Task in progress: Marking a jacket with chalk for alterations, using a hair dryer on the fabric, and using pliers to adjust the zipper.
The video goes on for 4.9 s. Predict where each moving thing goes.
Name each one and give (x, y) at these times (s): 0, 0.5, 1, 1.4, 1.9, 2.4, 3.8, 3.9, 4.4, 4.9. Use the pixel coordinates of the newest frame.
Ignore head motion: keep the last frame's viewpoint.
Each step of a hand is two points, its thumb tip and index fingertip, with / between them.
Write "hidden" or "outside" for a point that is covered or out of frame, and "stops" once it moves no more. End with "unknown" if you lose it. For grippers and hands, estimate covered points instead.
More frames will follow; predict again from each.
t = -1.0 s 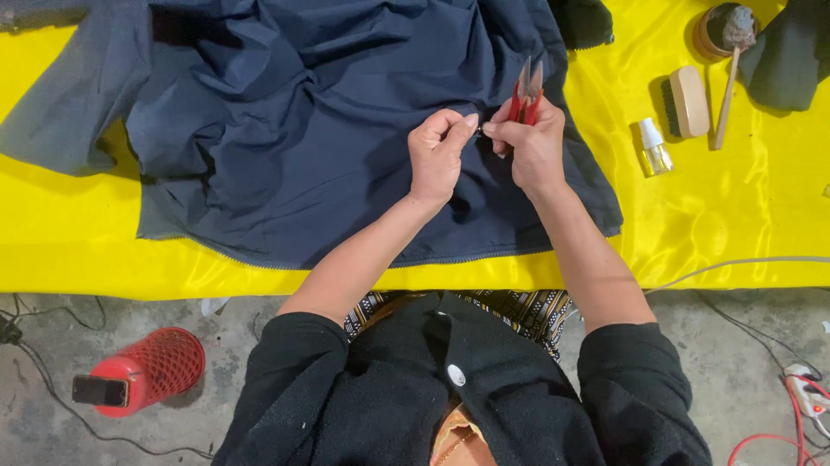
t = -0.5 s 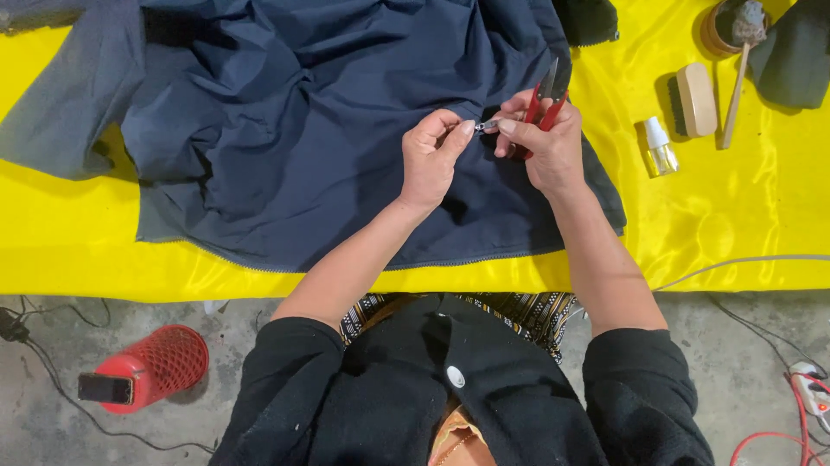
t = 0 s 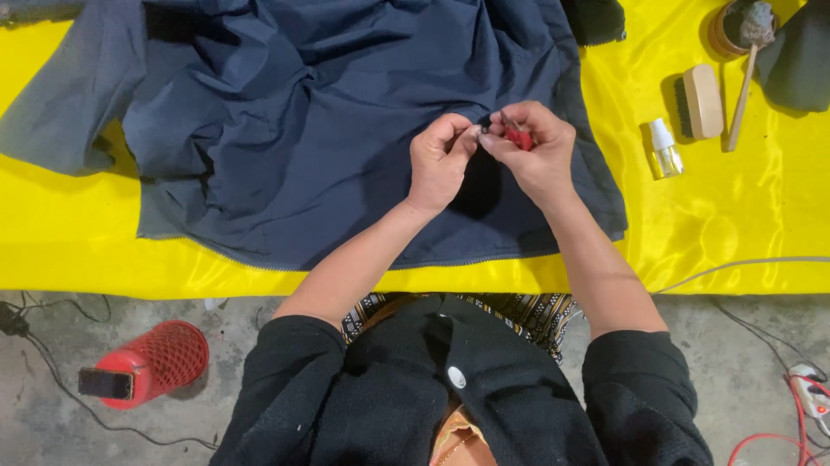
red-handled thread snips: (517, 133) (519, 120) (513, 111) (538, 95) (531, 114) (531, 119) (585, 106) (580, 113) (568, 120) (533, 136)
left hand: (476, 128)/(477, 132) (486, 137)/(485, 128) (491, 143)/(486, 120) (489, 144)/(479, 112) (507, 155)/(499, 132) (492, 142)/(492, 145) (487, 138)/(492, 143) (489, 136)/(488, 150) (494, 151)/(475, 170) (487, 158)/(492, 160)
right hand: (483, 136)/(497, 118) (501, 127)/(500, 120) (499, 129)/(502, 124) (500, 119)/(511, 115) (494, 133)/(501, 116) (500, 138)/(505, 129) (529, 115)/(530, 115) (524, 120)/(527, 125) (521, 132)/(525, 125) (499, 157)/(508, 148)

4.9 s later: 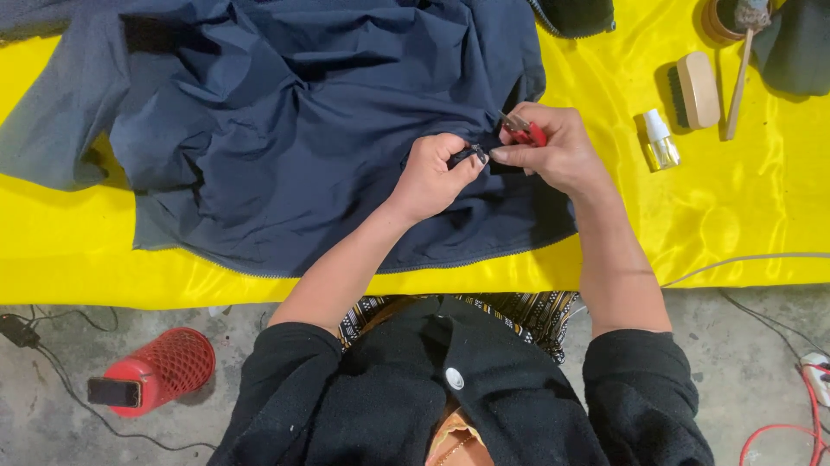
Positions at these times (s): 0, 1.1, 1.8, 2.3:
red-handled thread snips: (524, 132) (516, 133) (491, 184) (468, 191)
left hand: (477, 157)/(483, 158) (474, 144)/(478, 142) (466, 132)/(468, 138) (469, 139)/(471, 142)
right hand: (490, 154)/(499, 145) (484, 145)/(489, 143) (485, 151)/(480, 141) (471, 160)/(468, 151)

